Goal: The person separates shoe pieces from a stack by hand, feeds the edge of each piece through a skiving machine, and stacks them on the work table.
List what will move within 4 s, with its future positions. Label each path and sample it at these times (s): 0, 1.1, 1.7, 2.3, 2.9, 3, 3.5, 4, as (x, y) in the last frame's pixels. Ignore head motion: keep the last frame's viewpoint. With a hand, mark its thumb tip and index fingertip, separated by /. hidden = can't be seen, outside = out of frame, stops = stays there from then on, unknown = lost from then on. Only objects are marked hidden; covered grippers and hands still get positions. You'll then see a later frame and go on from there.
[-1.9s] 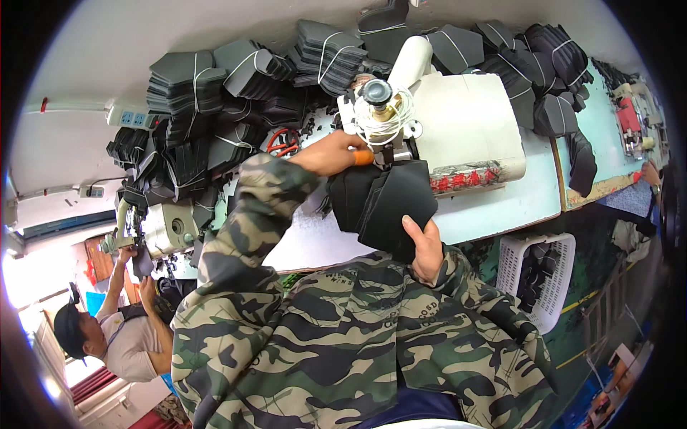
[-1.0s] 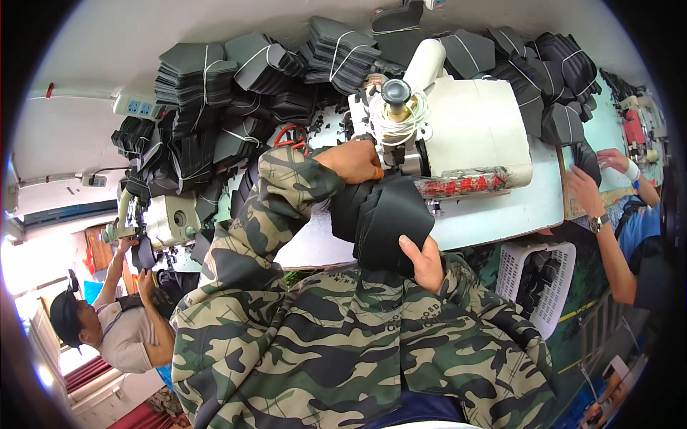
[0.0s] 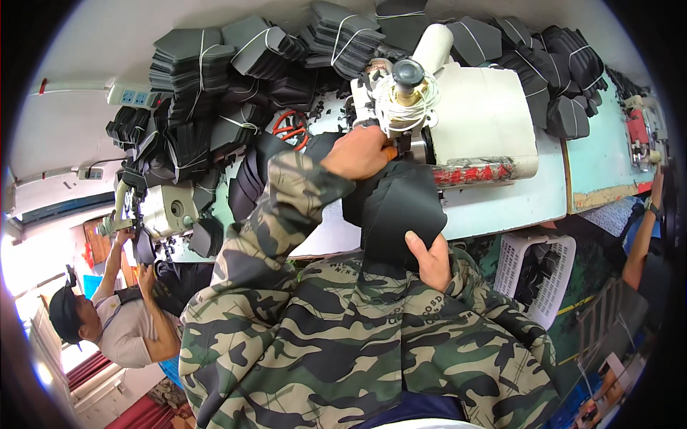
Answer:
stack of black shoe pieces: (399, 211) (402, 211) (332, 186) (356, 170) (339, 204) (341, 208) (340, 220) (326, 229)
left hand: (391, 152)/(386, 150) (391, 153)/(386, 149) (337, 186)/(331, 173) (350, 158)/(328, 160) (343, 205)/(320, 198) (344, 212)/(324, 203) (333, 232)/(323, 218) (316, 248)/(307, 214)
right hand: (409, 236)/(405, 220) (413, 240)/(405, 228) (344, 210)/(340, 186) (361, 164)/(375, 164) (351, 223)/(340, 185) (357, 228)/(345, 188) (351, 222)/(343, 202) (344, 236)/(340, 222)

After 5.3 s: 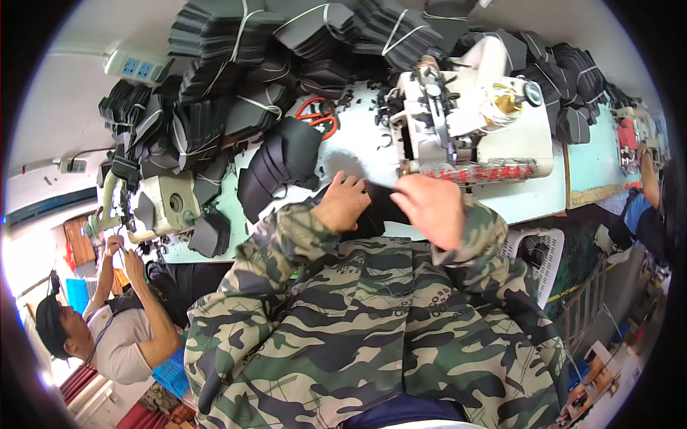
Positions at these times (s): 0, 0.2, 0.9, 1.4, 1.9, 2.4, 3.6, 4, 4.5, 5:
stack of black shoe pieces: (363, 209) (342, 206) (351, 192) (422, 200) stops
black shoe piece: hidden (411, 206) (385, 227) (370, 219) (372, 222) (372, 222) (441, 182) (448, 199) (401, 191) (507, 137)
left hand: (348, 228)/(363, 203) (378, 228)/(376, 200) (362, 221)/(380, 193) (353, 129)/(349, 120) (359, 123)/(368, 128) (362, 128)/(356, 122) (437, 139)/(436, 134) (426, 178)/(426, 196) (407, 158)/(400, 160) (374, 178)/(365, 181)
right hand: (401, 199)/(402, 192) (434, 208)/(431, 200) (401, 226)/(399, 219) (394, 218)/(403, 218) (447, 198)/(447, 199) (440, 198)/(443, 202) (461, 207)/(459, 192) (459, 226)/(457, 209) (422, 219)/(418, 190) (512, 163)/(512, 145)

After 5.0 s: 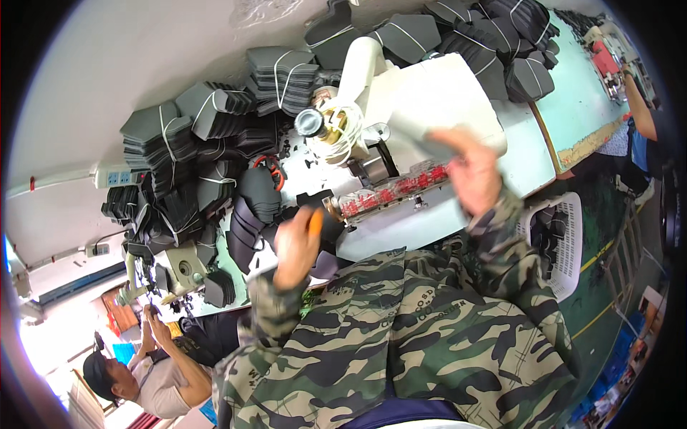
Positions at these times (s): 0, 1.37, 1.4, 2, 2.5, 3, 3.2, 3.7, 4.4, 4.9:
black shoe piece: (421, 134) (438, 113) (438, 113) (438, 113) (438, 113) hidden hidden hidden hidden hidden
black shoe piece: hidden (379, 196) (380, 189) (342, 223) (383, 171) (443, 108) stops
black shoe piece: hidden hidden hidden hidden hidden (309, 221) (357, 219) (389, 194) (346, 231) (370, 198)
left hand: (320, 216)/(315, 219) (356, 177)/(357, 159) (356, 178)/(358, 158) (347, 195)/(343, 198) (321, 169)/(315, 166) (327, 234)/(326, 230) (342, 204)/(343, 211) (354, 178)/(356, 171) (341, 208)/(339, 207) (363, 169)/(364, 160)
right hand: (443, 157)/(436, 138) (400, 198)/(389, 187) (401, 187)/(389, 177) (367, 241)/(363, 216) (419, 178)/(410, 168) (400, 244)/(387, 239) (383, 220)/(374, 206) (407, 181)/(399, 170) (373, 243)/(362, 230) (395, 208)/(402, 178)

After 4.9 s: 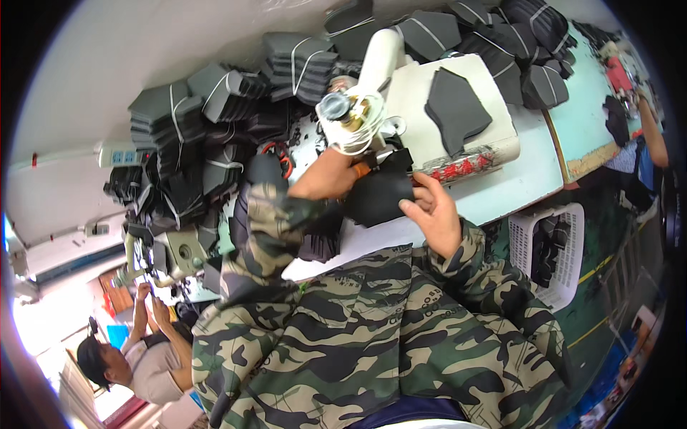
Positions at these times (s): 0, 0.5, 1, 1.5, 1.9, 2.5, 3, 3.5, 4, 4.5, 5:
black shoe piece: (380, 193) (462, 109) (462, 109) (462, 109) (462, 109) (462, 109) hidden hidden hidden hidden hidden
black shoe piece: hidden (321, 210) (358, 226) (383, 198) (388, 211) (368, 198) (466, 103) stops
black shoe piece: hidden hidden hidden hidden hidden hidden (319, 211) (320, 208) (363, 207) (402, 172) (352, 218)
left hand: (374, 163)/(375, 155) (316, 207)/(307, 190) (346, 208)/(344, 214) (373, 157)/(373, 145) (364, 199)/(377, 211) (375, 163)/(369, 159) (313, 213)/(302, 195) (314, 202)/(304, 189) (342, 190)/(345, 192) (364, 167)/(356, 168) (347, 193)/(345, 197)
right hand: (403, 204)/(411, 175) (486, 152)/(474, 129) (383, 236)/(372, 225) (404, 216)/(398, 198) (404, 234)/(397, 215) (397, 214)/(401, 186) (489, 128)/(472, 109) (400, 217)/(393, 206) (390, 207)/(382, 195) (417, 165)/(409, 158) (380, 239)/(371, 225)

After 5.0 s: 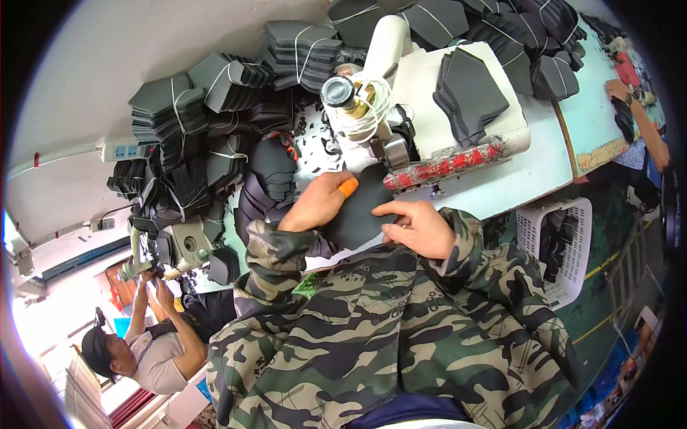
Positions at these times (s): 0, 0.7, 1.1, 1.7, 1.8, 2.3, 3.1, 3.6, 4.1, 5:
stack of black shoe pieces: (320, 238) (320, 238) (320, 238) (322, 227) (322, 225) (336, 232) stops
black shoe piece: (357, 210) (387, 184) (469, 86) (469, 86) (469, 86) (478, 86) (478, 84) (478, 84) (478, 84) hidden
black shoe piece: hidden hidden hidden hidden hidden (340, 213) (397, 184) (373, 215) (347, 205) (480, 81)
left hand: (353, 183)/(350, 188) (368, 163)/(370, 157) (310, 187)/(310, 196) (335, 223)/(305, 211) (344, 219)/(313, 206) (336, 219)/(328, 194) (373, 156)/(377, 141) (361, 193)/(364, 204) (350, 178)/(348, 175) (336, 217)/(332, 195)
right hand: (386, 231)/(377, 216) (427, 170)/(437, 135) (463, 129)/(462, 115) (395, 235)/(392, 216) (385, 245)/(380, 220) (466, 138)/(467, 117) (414, 185)/(407, 169) (391, 227)/(385, 205) (371, 227)/(369, 199) (451, 164)/(443, 144)

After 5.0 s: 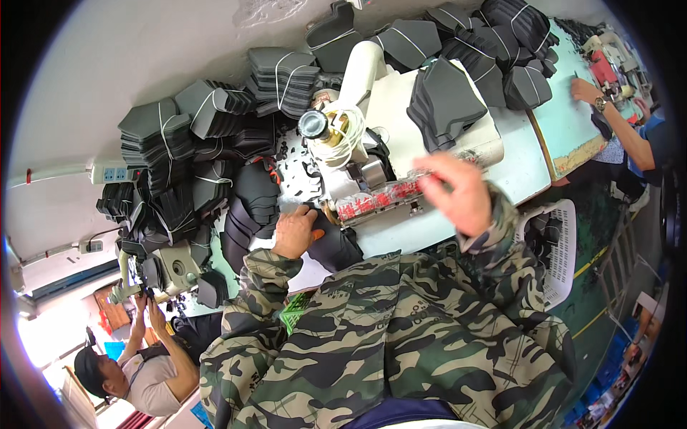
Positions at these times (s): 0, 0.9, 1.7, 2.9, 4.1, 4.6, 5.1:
black shoe piece: (325, 233) (358, 216) (345, 231) (453, 99) (453, 99) (453, 99) hidden
black shoe piece: hidden hidden hidden (324, 239) (364, 230) (363, 205) (456, 96)
left hand: (320, 238)/(315, 216) (338, 185)/(337, 189) (335, 207)/(339, 213) (322, 248)/(315, 226) (346, 211)/(355, 218) (352, 177)/(346, 173) (322, 244)/(317, 225)
right hand: (428, 180)/(419, 162) (377, 219)/(370, 201) (373, 231)/(367, 212) (407, 212)/(401, 202) (385, 245)/(375, 226) (386, 214)/(391, 188) (477, 131)/(463, 111)

